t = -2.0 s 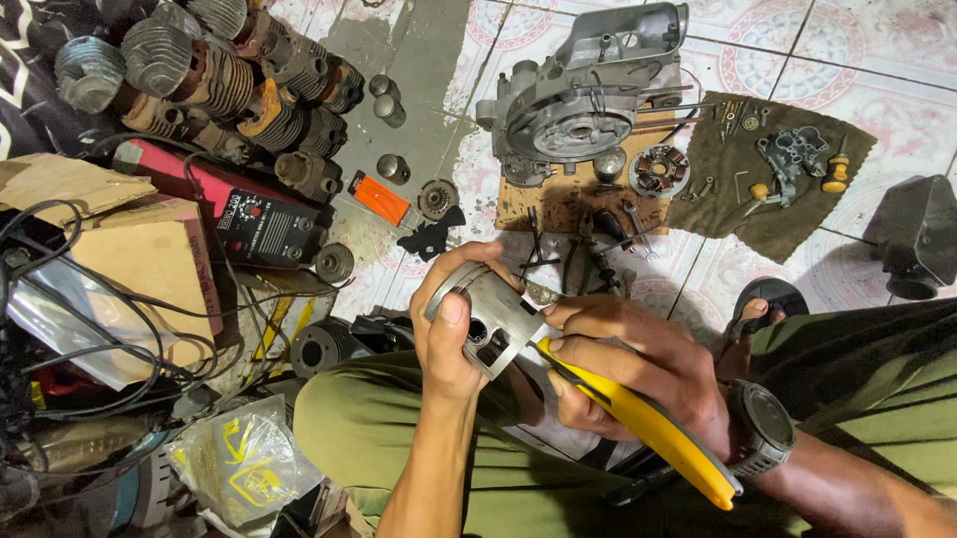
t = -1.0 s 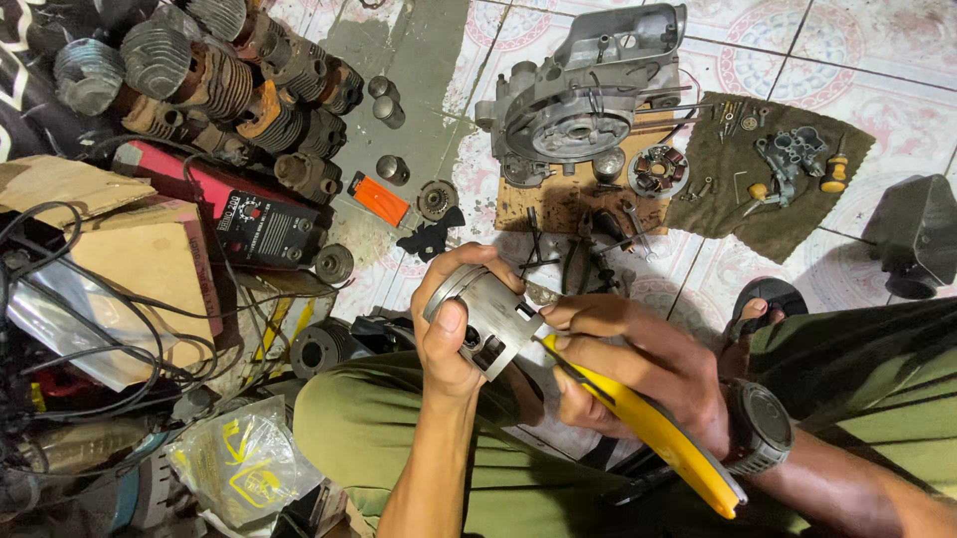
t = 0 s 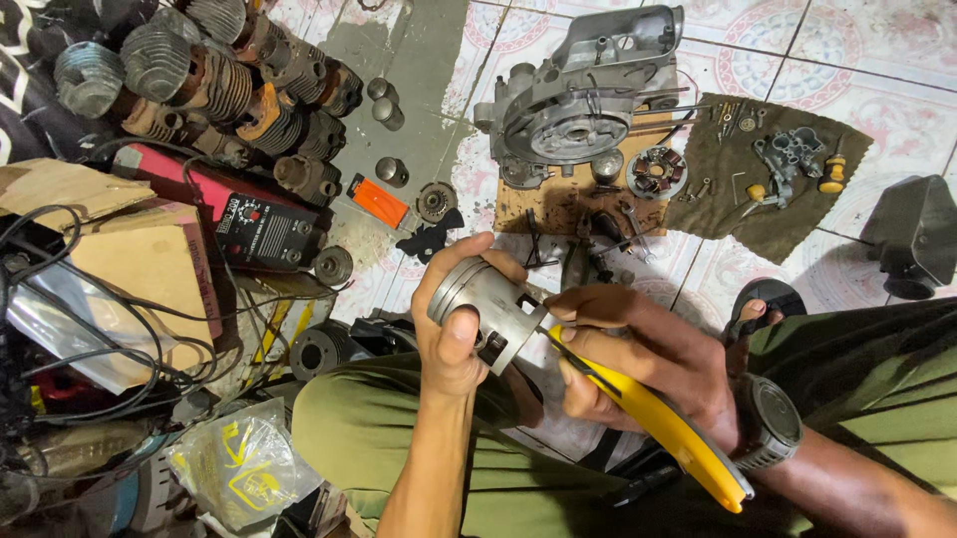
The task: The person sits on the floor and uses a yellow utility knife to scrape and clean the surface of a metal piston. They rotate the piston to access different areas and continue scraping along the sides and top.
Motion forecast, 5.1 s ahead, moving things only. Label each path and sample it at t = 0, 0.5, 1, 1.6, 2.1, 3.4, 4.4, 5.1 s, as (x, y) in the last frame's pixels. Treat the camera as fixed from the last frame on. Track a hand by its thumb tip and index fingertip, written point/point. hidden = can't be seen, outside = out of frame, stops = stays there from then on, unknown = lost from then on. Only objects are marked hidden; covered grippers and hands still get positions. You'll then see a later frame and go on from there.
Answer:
yellow utility knife: (652, 414) (638, 406) stops
left hand: (469, 321)/(488, 241) (460, 292)/(486, 264) (457, 287)/(485, 271) (458, 289)/(485, 270) (461, 290)/(487, 271) (463, 282)/(487, 264) (461, 287)/(489, 265) (460, 291)/(488, 266)
right hand: (569, 369)/(567, 334) (559, 365)/(558, 335) (558, 367)/(555, 342) (551, 369)/(552, 348) (553, 370)/(557, 346) stops

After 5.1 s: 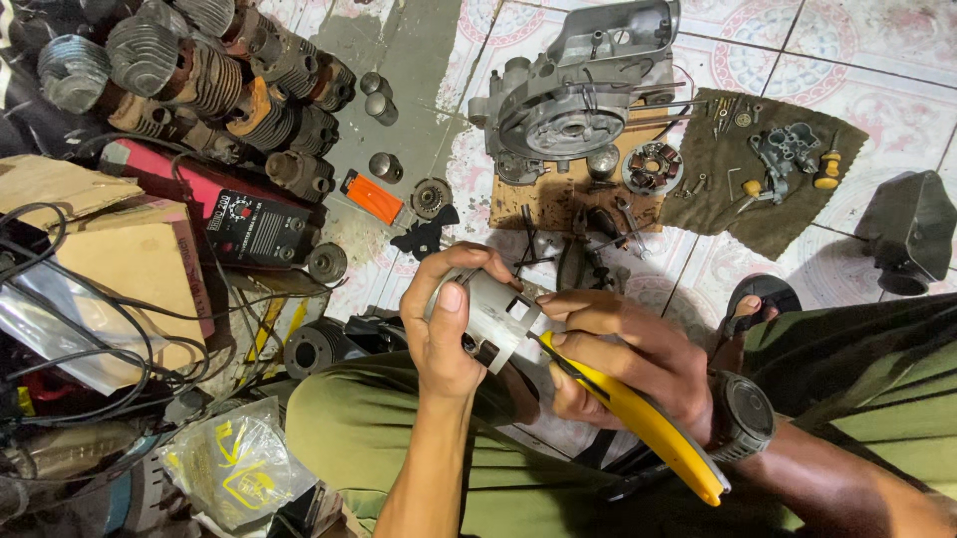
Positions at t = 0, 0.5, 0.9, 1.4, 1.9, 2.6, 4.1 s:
left hand: (455, 291)/(483, 264) (456, 294)/(481, 265) (455, 298)/(477, 260) (457, 289)/(479, 246) (461, 284)/(478, 251) (458, 294)/(477, 262) (447, 278)/(484, 267)
right hand: (554, 371)/(558, 346) (551, 370)/(553, 348) (553, 369)/(559, 342) (567, 367)/(564, 326) (558, 364)/(560, 336) (553, 370)/(554, 345) (561, 367)/(560, 334)

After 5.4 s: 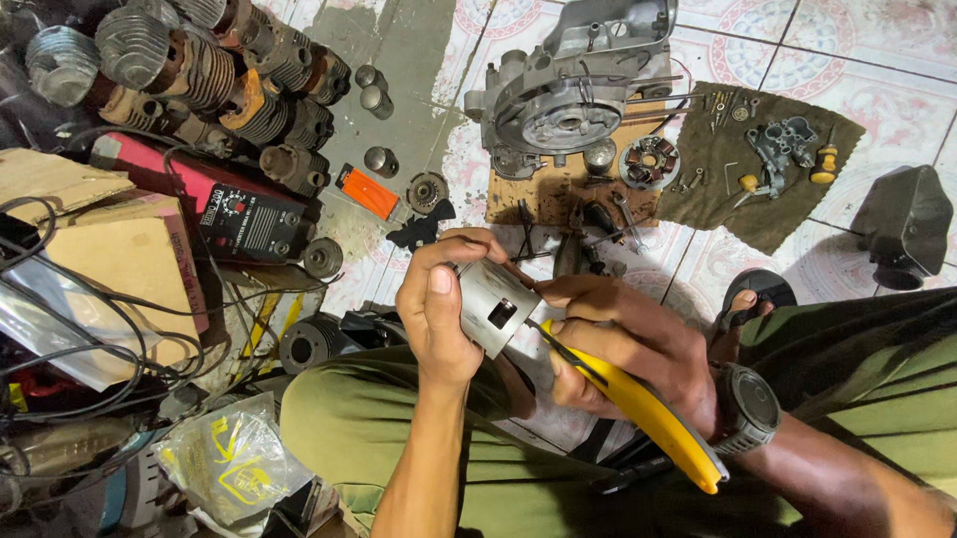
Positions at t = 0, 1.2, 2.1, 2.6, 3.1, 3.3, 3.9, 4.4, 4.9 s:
yellow utility knife: (634, 399) (625, 438) (634, 400) (629, 414) stops
right hand: (558, 356)/(558, 332) (549, 385)/(553, 361) (559, 357)/(559, 324) (552, 366)/(555, 336) (557, 369)/(559, 335) (551, 368)/(552, 335) (555, 359)/(555, 327) (549, 366)/(556, 335) (553, 370)/(554, 333)

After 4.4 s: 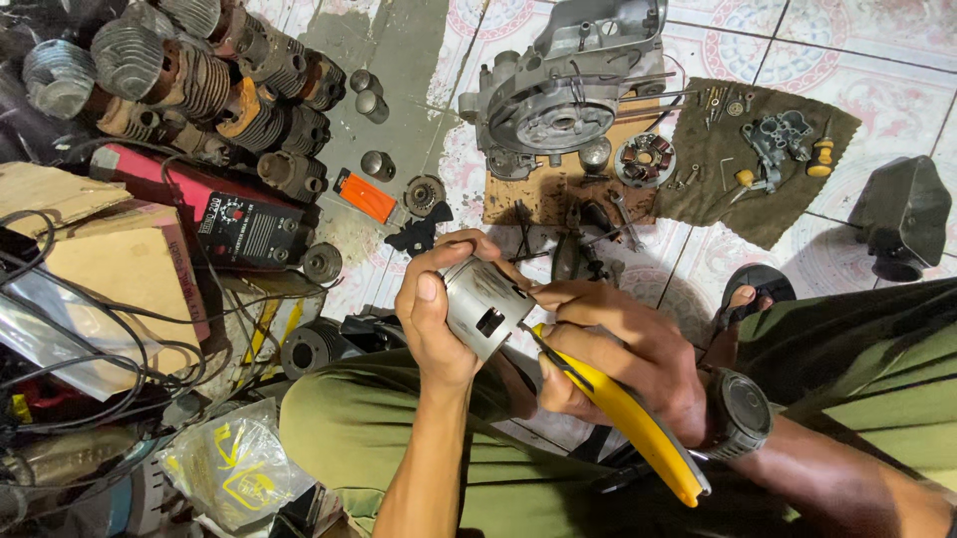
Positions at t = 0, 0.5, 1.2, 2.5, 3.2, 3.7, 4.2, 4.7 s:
yellow utility knife: (621, 408) (621, 407) (622, 408) (632, 397) (621, 389) (621, 383) (629, 374) (634, 369)
left hand: (432, 282)/(469, 259) (432, 282)/(468, 259) (431, 285)/(467, 262) (431, 279)/(468, 255) (437, 271)/(472, 246) (440, 259)/(472, 238) stops
right hand: (540, 369)/(546, 337) (544, 372)/(544, 335) (542, 366)/(544, 335) (553, 357)/(551, 319) (547, 352)/(543, 321) (550, 346)/(548, 315) stops

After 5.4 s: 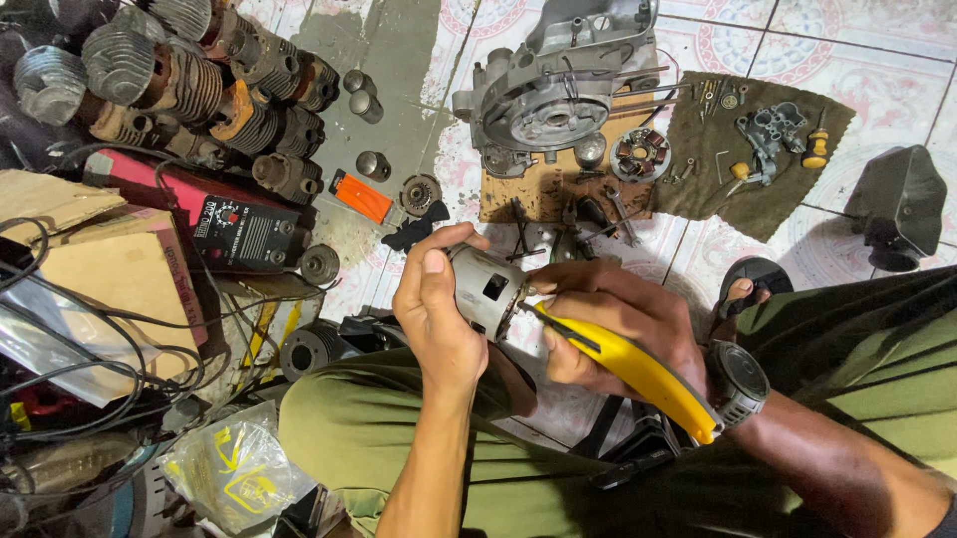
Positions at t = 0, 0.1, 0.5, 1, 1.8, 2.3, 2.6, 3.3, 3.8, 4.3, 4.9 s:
silver metal piston: (483, 290) (482, 291) (481, 293) (480, 297) (474, 299) (476, 304) (475, 305) (473, 306) (472, 307) (470, 311) (474, 298)
yellow utility knife: (630, 363) (629, 363) (632, 363) (630, 380) (631, 386) (624, 394) (625, 393) (626, 390) (627, 392) (639, 387) (639, 377)
left hand: (435, 258)/(468, 236) (435, 258)/(468, 237) (432, 263)/(464, 239) (430, 271)/(466, 245) (446, 296)/(460, 240) (445, 293)/(462, 254) (443, 294)/(460, 255) (441, 295)/(459, 256) (439, 297)/(459, 257) (435, 302)/(451, 260) (447, 296)/(454, 243)
right hand: (549, 341)/(543, 308) (548, 342)/(544, 309) (547, 341)/(544, 308) (548, 354)/(542, 319) (545, 355)/(543, 323) (542, 364)/(542, 333) (542, 362)/(542, 330) (543, 367)/(541, 334) (546, 375)/(543, 334) (546, 361)/(550, 333) (552, 355)/(548, 315)

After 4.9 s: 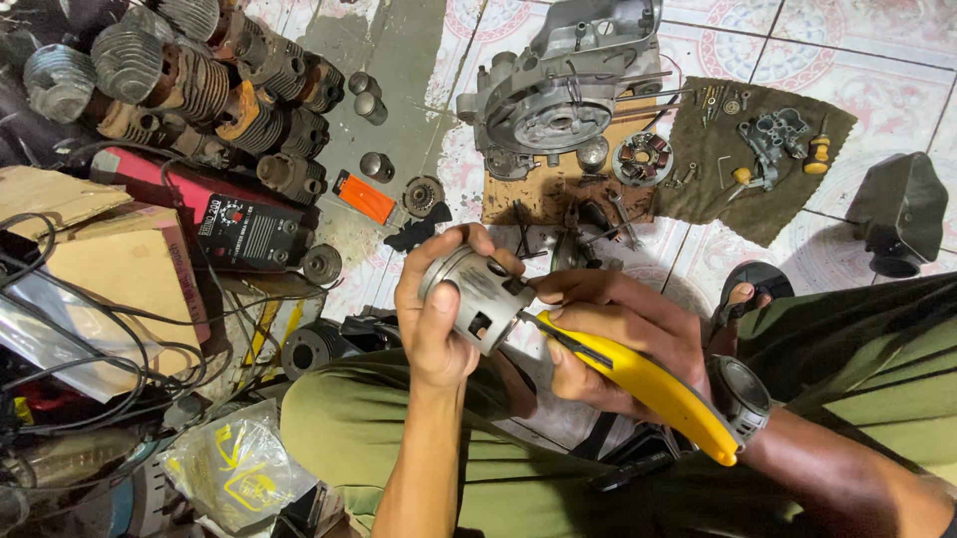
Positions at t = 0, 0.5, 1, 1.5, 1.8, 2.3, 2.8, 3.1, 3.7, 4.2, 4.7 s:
yellow utility knife: (640, 377) (612, 389) (617, 388) (619, 386) (623, 382) (616, 386) (619, 386) stops
left hand: (450, 295)/(457, 243) (445, 277)/(458, 267) (441, 277)/(458, 267) stops
right hand: (554, 354)/(550, 315) (537, 360)/(537, 329) (543, 357)/(542, 323) (539, 357)/(538, 327) (540, 358)/(542, 324) (538, 358)/(535, 331) (541, 359)/(540, 329) (540, 360)/(541, 326) (544, 351)/(547, 339) stops

